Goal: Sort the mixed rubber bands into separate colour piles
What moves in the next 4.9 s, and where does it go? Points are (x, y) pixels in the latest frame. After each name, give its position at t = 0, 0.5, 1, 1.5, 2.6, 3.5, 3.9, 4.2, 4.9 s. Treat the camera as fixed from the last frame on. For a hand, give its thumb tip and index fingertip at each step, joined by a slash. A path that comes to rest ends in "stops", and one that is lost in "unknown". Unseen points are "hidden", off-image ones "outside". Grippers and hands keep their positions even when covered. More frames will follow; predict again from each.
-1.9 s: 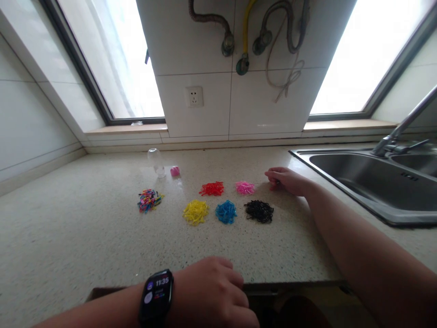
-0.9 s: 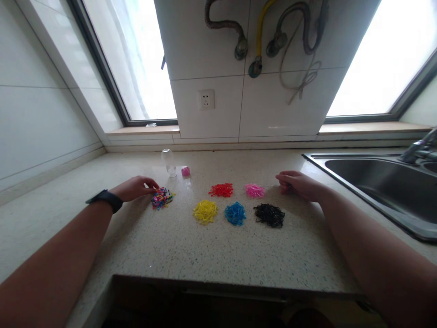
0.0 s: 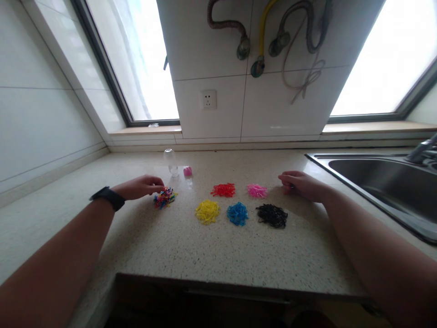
yellow rubber band: hidden hidden hidden hidden hidden (175, 184) (185, 188) (195, 191) (222, 200)
left hand: (165, 190)/(163, 193) (167, 190)/(161, 194) (169, 191)/(165, 194) (168, 190)/(165, 192) (165, 190)/(166, 191) (174, 183)/(174, 183) (168, 186)/(165, 188) (169, 188)/(165, 193) (223, 200)/(220, 206)
right hand: (277, 177)/(285, 183) (277, 177)/(285, 183) (277, 177)/(286, 183) (277, 177)/(285, 184) (277, 177)/(286, 184) (276, 177)/(286, 185) (277, 177)/(285, 185) (277, 177)/(285, 184) (256, 183)/(260, 185)

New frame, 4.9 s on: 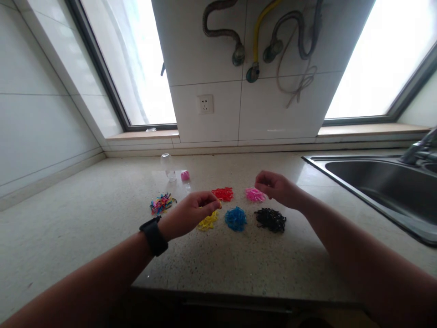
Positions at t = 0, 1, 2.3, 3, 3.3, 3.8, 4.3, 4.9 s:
yellow rubber band: (220, 205) (225, 208) (209, 193) (206, 207) hidden hidden hidden hidden
left hand: (220, 205)/(218, 212) (224, 212)/(226, 214) (208, 194)/(210, 196) (207, 206)/(209, 209) (205, 207)/(210, 209) (215, 227)/(223, 228) (215, 227)/(223, 229) (217, 231)/(225, 233)
right hand: (253, 187)/(258, 189) (243, 199)/(243, 199) (256, 185)/(256, 186) (256, 184)/(257, 186) (256, 184)/(257, 187) (258, 182)/(258, 185) (262, 187)/(261, 189) (264, 188)/(262, 190)

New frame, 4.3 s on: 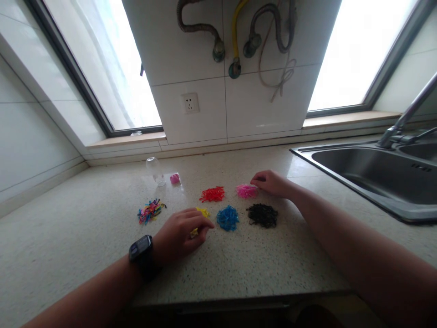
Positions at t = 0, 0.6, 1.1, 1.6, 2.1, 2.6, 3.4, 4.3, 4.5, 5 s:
blue rubber band: hidden hidden hidden hidden hidden (150, 198) (168, 194) (215, 213) (223, 224) hidden
left hand: (205, 229)/(213, 231) (207, 234)/(216, 235) (189, 206)/(196, 208) (148, 198)/(151, 197) (149, 202)/(149, 203) (149, 198)/(149, 198) (166, 193)/(170, 192) (209, 217)/(212, 215) (215, 229)/(221, 228) (219, 239)/(233, 223)

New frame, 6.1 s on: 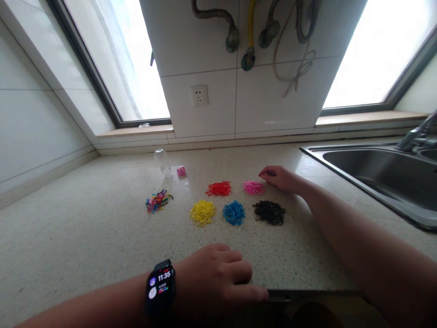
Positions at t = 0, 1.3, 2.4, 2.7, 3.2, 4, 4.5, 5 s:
black rubber band: hidden (173, 194) (262, 184) (261, 189) (269, 198) hidden hidden hidden
left hand: (250, 302)/(264, 294) (243, 304)/(235, 299) (248, 305)/(238, 300) (248, 307)/(239, 301) (247, 310)/(238, 302) (245, 304)/(239, 301) (243, 305)/(236, 302) (203, 211)/(210, 208)
right hand: (261, 177)/(259, 178) (177, 194)/(179, 194) (265, 184)/(265, 181) (264, 188)/(263, 185) (272, 196)/(269, 193) (273, 192)/(273, 195) (269, 182)/(272, 186) (270, 179)/(272, 184)

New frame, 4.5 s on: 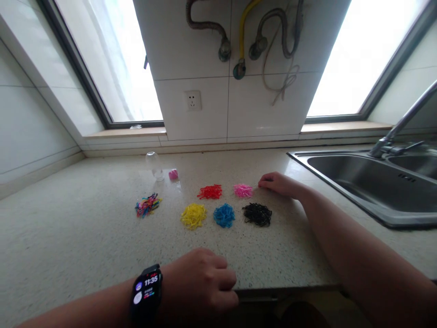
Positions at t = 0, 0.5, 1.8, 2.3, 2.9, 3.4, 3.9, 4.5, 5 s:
black rubber band: hidden hidden (153, 192) (183, 187) (227, 221) hidden hidden hidden hidden
left hand: (230, 305)/(223, 303) (193, 214)/(201, 212) (153, 190)/(151, 192) (180, 191)/(180, 193) (226, 223)/(223, 223) (262, 208)/(259, 207) (264, 254)/(265, 250) (256, 317)/(250, 313) outside
right hand: (258, 185)/(261, 189) (259, 182)/(261, 187) (259, 181)/(261, 186) (259, 181)/(260, 186) (258, 182)/(258, 185) (259, 182)/(258, 185) (259, 182)/(258, 185) (258, 183)/(260, 187) (217, 181)/(215, 181)

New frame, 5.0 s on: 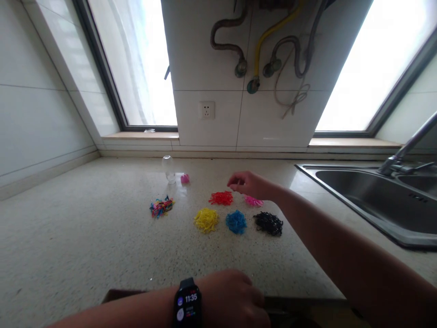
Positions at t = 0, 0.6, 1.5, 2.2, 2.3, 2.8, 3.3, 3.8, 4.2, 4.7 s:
yellow rubber band: hidden hidden (177, 196) (211, 190) (229, 185) (253, 185) (244, 191) (213, 219) hidden hidden
left hand: outside outside outside outside outside outside outside outside outside (254, 278)/(252, 276)
right hand: (231, 188)/(228, 188) (175, 204)/(175, 202) (183, 198)/(183, 199) (215, 190)/(215, 191) (232, 185)/(232, 187) (256, 185)/(256, 186) (247, 192)/(246, 194) (219, 221)/(216, 222) (226, 215)/(223, 215) (257, 191)/(255, 193)

